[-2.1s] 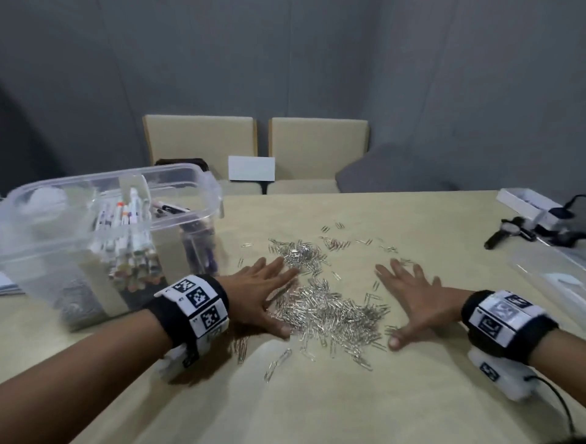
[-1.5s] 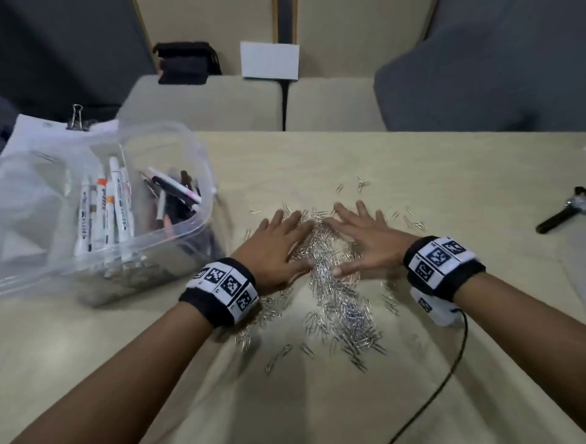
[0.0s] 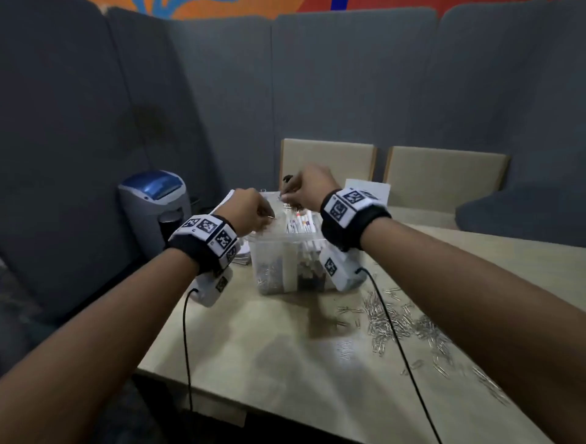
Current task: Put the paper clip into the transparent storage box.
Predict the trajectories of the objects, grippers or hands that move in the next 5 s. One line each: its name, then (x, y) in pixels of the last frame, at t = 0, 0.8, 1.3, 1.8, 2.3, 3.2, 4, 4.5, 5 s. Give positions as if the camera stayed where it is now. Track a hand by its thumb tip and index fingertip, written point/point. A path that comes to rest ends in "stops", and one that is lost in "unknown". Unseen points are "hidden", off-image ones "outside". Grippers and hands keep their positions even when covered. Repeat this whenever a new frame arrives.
pile of silver paper clips: (403, 327) (403, 327) (461, 336) (422, 322) (401, 324) (401, 324) (441, 332) (434, 334) (419, 332)
left hand: (268, 220)/(272, 216) (368, 282)/(372, 278) (402, 347)/(403, 303) (393, 317)/(399, 316) (333, 217)/(339, 217) (261, 192)/(267, 181) (408, 354)/(421, 311) (401, 326)/(414, 320) (394, 298)/(400, 301)
right hand: (282, 197)/(284, 195) (432, 271)/(428, 267) (499, 385)/(511, 331) (423, 330)/(412, 310) (425, 290)/(413, 286) (280, 224)/(269, 216) (433, 295)/(431, 272) (455, 371)/(433, 332) (452, 314)/(436, 310)

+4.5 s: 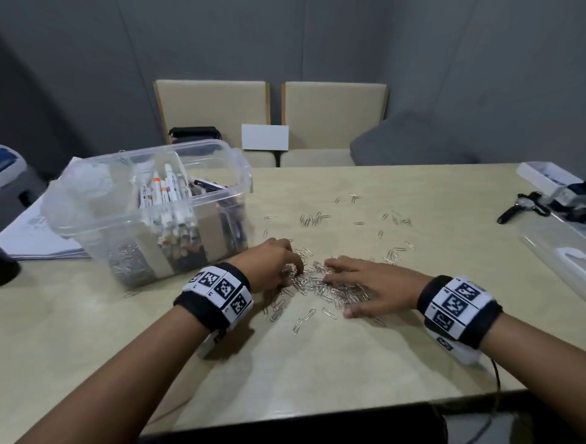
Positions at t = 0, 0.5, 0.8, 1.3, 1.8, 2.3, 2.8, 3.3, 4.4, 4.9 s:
pile of silver paper clips: (320, 282) (305, 285) (259, 304) (259, 304) (259, 304) (259, 304) (286, 295) (338, 287) (330, 284) (318, 283)
left hand: (292, 281)/(305, 270) (280, 255)/(287, 256) (183, 176)/(191, 175) (62, 195)/(81, 178) (104, 231)/(114, 227) (146, 298)/(152, 295) (248, 303)/(258, 290) (305, 299)/(315, 265) (301, 286)/(299, 260) (300, 327)/(311, 277)
right hand: (342, 311)/(323, 277) (337, 256)/(323, 256) (241, 189)/(235, 181) (93, 177)/(91, 170) (152, 222)/(142, 223) (219, 318)/(196, 295) (301, 283)/(286, 271) (403, 240)/(413, 221) (379, 325)/(358, 259) (322, 301)/(313, 264)

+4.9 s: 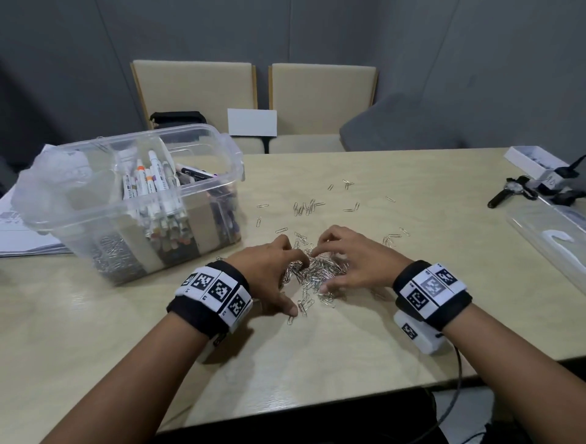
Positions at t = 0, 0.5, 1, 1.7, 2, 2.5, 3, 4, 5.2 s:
pile of silver paper clips: (316, 273) (304, 277) (298, 277) (298, 277) (298, 277) (320, 277) (308, 278) (308, 272) (308, 272)
left hand: (298, 317)/(307, 266) (296, 282)/(297, 262) (256, 235)/(263, 234) (21, 147)/(38, 142) (140, 156)/(148, 153) (278, 306)/(293, 268) (298, 301)/(309, 264) (66, 151)/(66, 146) (288, 251)/(281, 219)
right hand: (320, 290)/(309, 253) (319, 270)/(306, 265) (293, 220)/(287, 216) (60, 173)/(62, 164) (184, 160)/(168, 151) (373, 311)/(348, 257) (306, 306)/(302, 251) (120, 153)/(116, 145) (372, 220)/(377, 202)

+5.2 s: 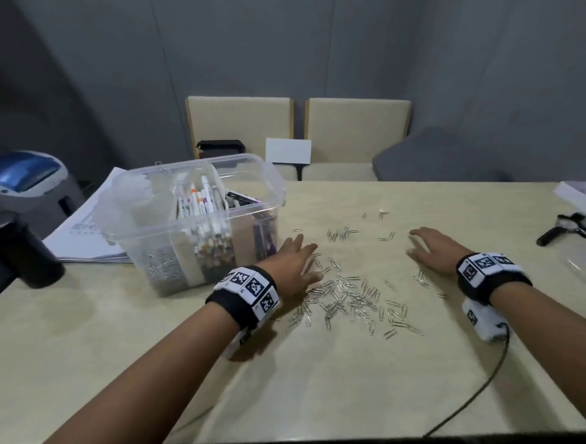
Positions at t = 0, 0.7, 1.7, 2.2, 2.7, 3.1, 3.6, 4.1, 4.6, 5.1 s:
pile of silver paper clips: (346, 298) (345, 301) (348, 295) (346, 293) (346, 294) (355, 296) (341, 295) (341, 296) (328, 298) (343, 295)
left hand: (321, 276)/(315, 244) (317, 280)/(308, 249) (317, 271)/(315, 242) (323, 287)/(324, 260) (332, 261)/(325, 231) (333, 282)/(334, 259) (306, 281)/(311, 266) (315, 308)/(315, 288) (305, 311)/(295, 272) (333, 319)/(323, 268)
right hand: (407, 250)/(412, 233) (323, 243)/(328, 225) (391, 226)/(404, 222) (334, 266)/(325, 253) (361, 268)/(359, 247) (405, 300)/(406, 257) (374, 295)/(365, 287) (373, 320)/(363, 279) (346, 331)/(330, 275) (390, 341)/(378, 267)

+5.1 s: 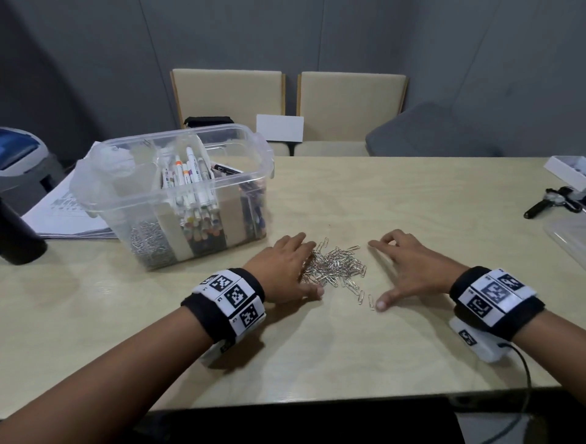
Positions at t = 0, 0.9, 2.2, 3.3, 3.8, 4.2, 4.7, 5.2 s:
pile of silver paper clips: (332, 265) (320, 276) (300, 282) (323, 270) (307, 274) (313, 269) stops
left hand: (322, 290)/(313, 241) (297, 263)/(305, 260) (144, 148)/(164, 141) (312, 270)/(309, 242) (290, 310)/(305, 250) (287, 284)/(284, 246) (272, 275)/(275, 270) (288, 270)/(299, 262)
right hand: (378, 309)/(368, 240) (342, 265)/(329, 268) (213, 176)/(209, 177) (344, 256)/(347, 240) (327, 321)/(313, 259) (331, 305)/(331, 237) (324, 288)/(326, 250) (325, 279)/(328, 257)

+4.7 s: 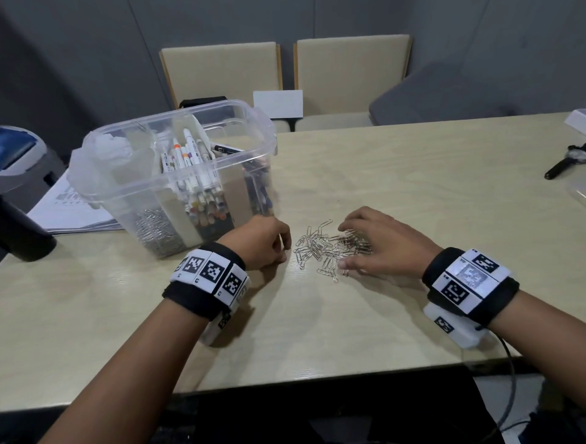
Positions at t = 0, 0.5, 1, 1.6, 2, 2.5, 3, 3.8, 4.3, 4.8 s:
left hand: (284, 255)/(286, 249) (300, 249)/(311, 240) (320, 274)/(325, 230) (308, 250)/(313, 244) (264, 215)/(268, 210) (120, 174)/(126, 165) (149, 155)/(155, 150) (226, 246)/(224, 253) (238, 246)/(241, 248) (308, 237)/(296, 251)
right hand: (338, 265)/(337, 227) (338, 255)/(340, 233) (345, 247)/(352, 229) (344, 251)/(335, 255) (322, 221)/(313, 224) (118, 114)/(125, 116) (207, 137)/(201, 134) (337, 255)/(331, 247) (353, 241)/(336, 241) (383, 239)/(384, 250)

